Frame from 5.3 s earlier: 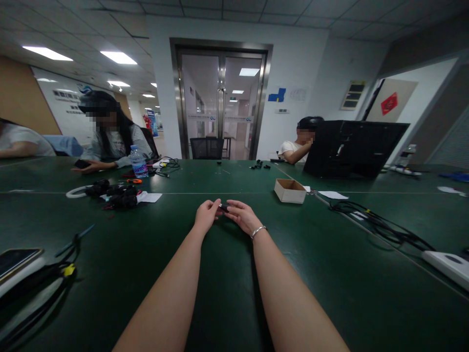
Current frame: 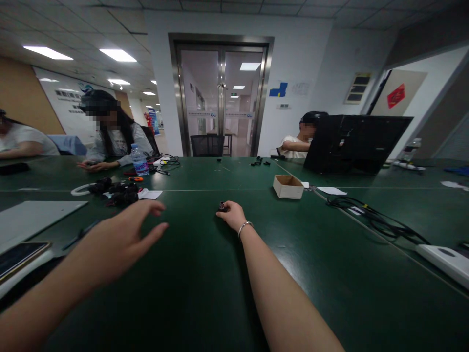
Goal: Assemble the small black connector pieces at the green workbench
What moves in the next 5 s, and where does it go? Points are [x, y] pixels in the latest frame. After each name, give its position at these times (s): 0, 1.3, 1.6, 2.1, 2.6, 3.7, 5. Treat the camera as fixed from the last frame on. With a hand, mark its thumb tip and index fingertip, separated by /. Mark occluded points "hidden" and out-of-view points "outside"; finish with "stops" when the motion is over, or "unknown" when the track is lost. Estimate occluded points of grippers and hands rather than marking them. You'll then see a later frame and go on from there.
right hand: [216, 214]/[219, 210] [228, 201]/[228, 197] [228, 202]/[228, 196] [229, 198]/[229, 197] stops

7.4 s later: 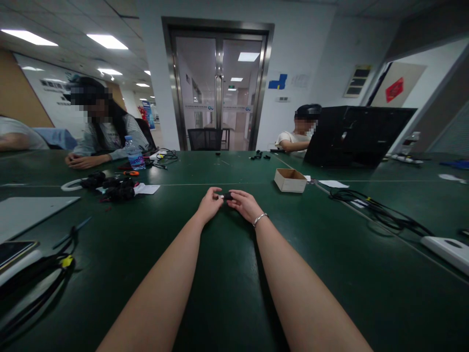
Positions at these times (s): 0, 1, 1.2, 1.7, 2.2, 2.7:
left hand: [222, 198]/[221, 191] [219, 196]/[223, 193] [219, 193]/[222, 195] [220, 189]/[221, 198] [222, 193]/[223, 196] [219, 189]/[219, 200]

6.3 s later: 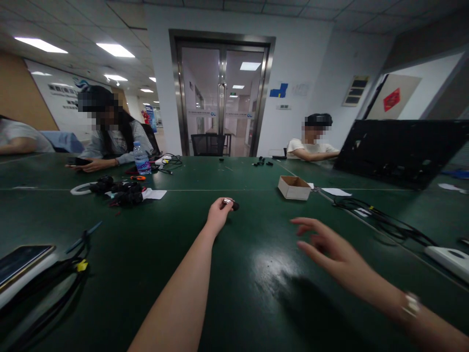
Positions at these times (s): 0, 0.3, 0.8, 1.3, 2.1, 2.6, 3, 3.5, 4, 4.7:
left hand: [233, 202]/[233, 200] [227, 198]/[226, 197] [226, 197]/[226, 197] [226, 199]/[225, 195] [223, 198]/[224, 199] [222, 197]/[223, 205] [222, 194]/[221, 210] [224, 197]/[221, 193] [221, 197]/[219, 193] [222, 198]/[223, 195]

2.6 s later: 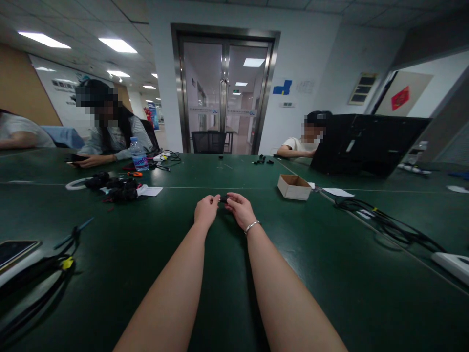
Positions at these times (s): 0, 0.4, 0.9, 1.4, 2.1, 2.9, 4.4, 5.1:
left hand: [218, 196]/[218, 204] [217, 192]/[216, 209] [220, 196]/[217, 191] [217, 195]/[215, 191] [218, 197]/[220, 193] [220, 200]/[221, 194] stops

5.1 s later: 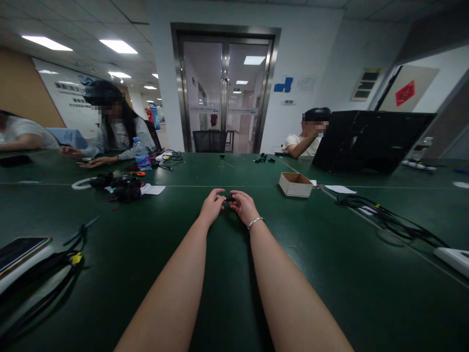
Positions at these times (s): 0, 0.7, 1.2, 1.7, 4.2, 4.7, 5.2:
small black connector with metal tip: [229, 198] [228, 198] [229, 198] [230, 199] [379, 266] [228, 204] [229, 203]
right hand: [232, 196]/[231, 192] [232, 197]/[232, 192] [233, 197]/[232, 192] [234, 197]/[232, 192] [366, 269]/[357, 261] [226, 212]/[226, 206] [224, 212]/[225, 205]

